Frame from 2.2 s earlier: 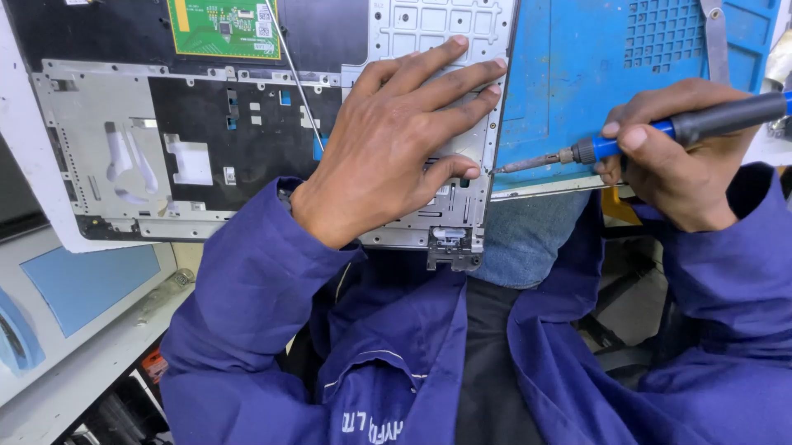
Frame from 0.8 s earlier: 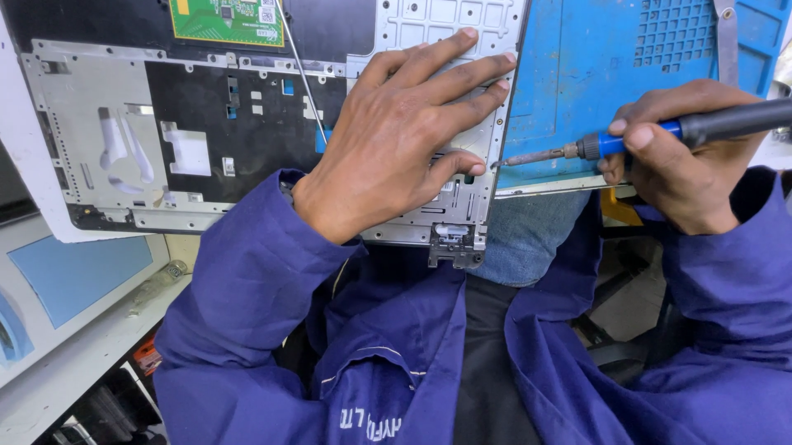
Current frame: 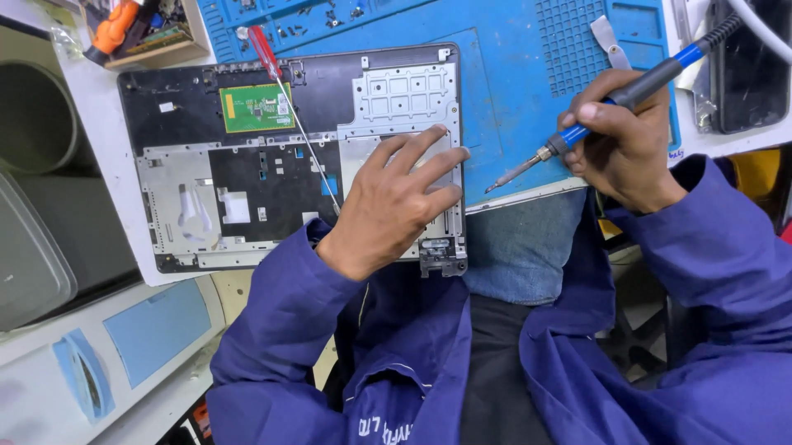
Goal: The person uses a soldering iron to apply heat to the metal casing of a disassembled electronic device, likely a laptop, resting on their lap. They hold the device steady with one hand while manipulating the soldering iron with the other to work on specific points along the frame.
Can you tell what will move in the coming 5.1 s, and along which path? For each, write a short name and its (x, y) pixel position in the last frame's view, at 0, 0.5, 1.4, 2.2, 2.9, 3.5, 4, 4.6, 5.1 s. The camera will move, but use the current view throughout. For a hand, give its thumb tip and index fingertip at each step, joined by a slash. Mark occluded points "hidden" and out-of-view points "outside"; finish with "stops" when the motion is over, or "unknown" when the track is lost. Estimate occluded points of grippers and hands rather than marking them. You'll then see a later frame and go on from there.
blue and grey soldering iron: (606, 109) (611, 113) (580, 123) (578, 157) (598, 117) (581, 121) (577, 128) (585, 124) (583, 113)
left hand: (445, 183)/(445, 199) (424, 194)/(447, 201) (452, 189)/(447, 121) (452, 189)/(446, 125) (451, 188)/(446, 124) (450, 188)/(446, 124) (440, 176)/(444, 123) stops
right hand: (575, 107)/(577, 121) (582, 112)/(582, 124) (548, 129)/(554, 124) (543, 168)/(544, 155) (568, 115)/(573, 121) (542, 136)/(556, 122) (537, 141)/(550, 129) (543, 129)/(559, 123) (543, 118)/(559, 116)

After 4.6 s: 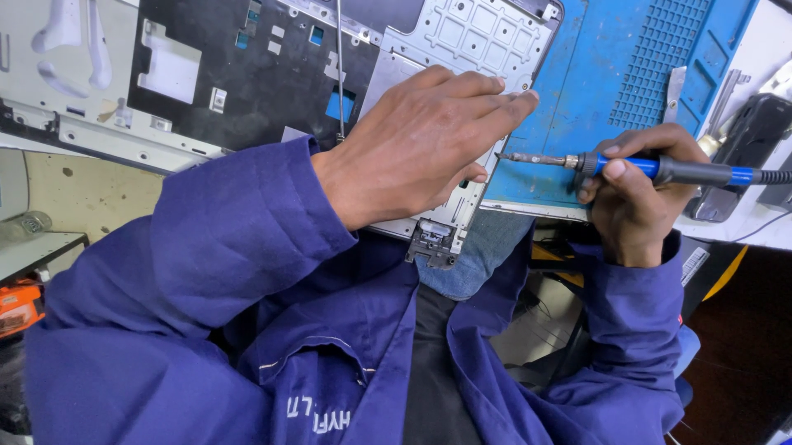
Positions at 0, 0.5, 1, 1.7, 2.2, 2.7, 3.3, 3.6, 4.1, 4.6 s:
blue and grey soldering iron: (648, 169) (653, 158) (691, 152) outside outside outside outside outside stops
left hand: (474, 154)/(526, 97) (475, 155)/(524, 99) (479, 170)/(528, 94) (481, 180)/(493, 130) (482, 177)/(503, 119) stops
right hand: (605, 154)/(617, 155) (615, 144)/(620, 147) (658, 142)/(661, 149) outside outside outside outside outside outside outside

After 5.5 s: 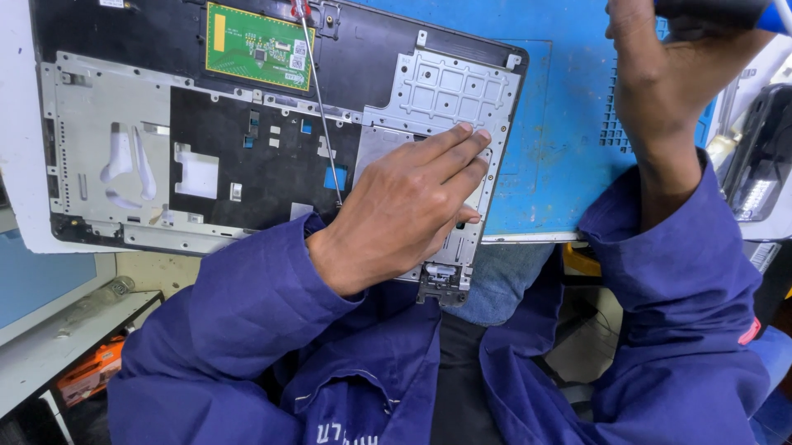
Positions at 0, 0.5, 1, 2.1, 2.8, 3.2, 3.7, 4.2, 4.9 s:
blue and grey soldering iron: (661, 1) hidden hidden (644, 146) (643, 148) (643, 149) (633, 141) (649, 143) (649, 163)

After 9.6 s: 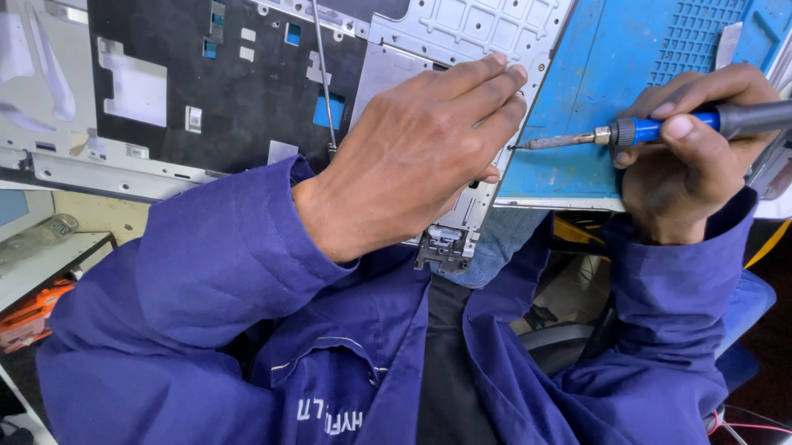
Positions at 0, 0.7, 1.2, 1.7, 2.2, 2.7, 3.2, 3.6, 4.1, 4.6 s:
blue and grey soldering iron: (708, 122) (711, 123) (704, 129) (705, 130) (704, 132) stops
right hand: (662, 110)/(671, 110) (664, 112)/(669, 114) (658, 121)/(666, 119) (661, 127)/(654, 122) (661, 130)/(654, 125) stops

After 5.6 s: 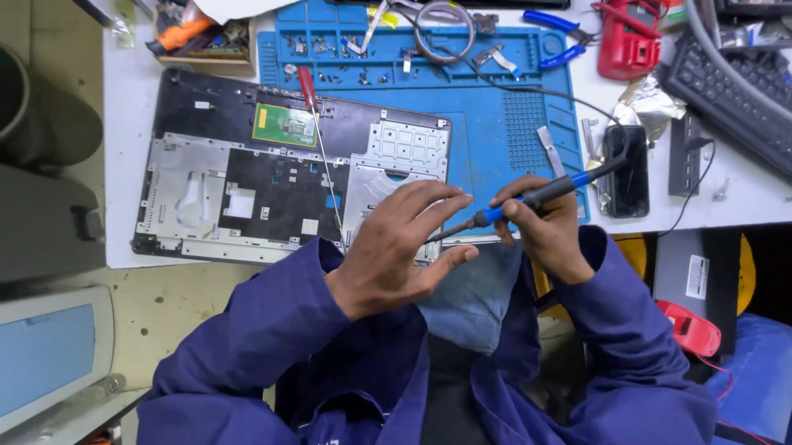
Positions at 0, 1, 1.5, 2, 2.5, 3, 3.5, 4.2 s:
blue and grey soldering iron: (517, 204) (486, 239) (559, 157) (542, 168) (545, 176) (547, 178) (547, 175) (546, 185)
left hand: (476, 252)/(469, 197) (453, 243)/(457, 228) (444, 243)/(440, 203) (444, 234)/(436, 196) stops
right hand: (502, 202)/(496, 203) (463, 237)/(462, 236) (530, 157)/(537, 158) (513, 179)/(516, 171) (516, 185)/(518, 179) (516, 186)/(519, 180) (523, 183)/(523, 177) (517, 191)/(520, 186)

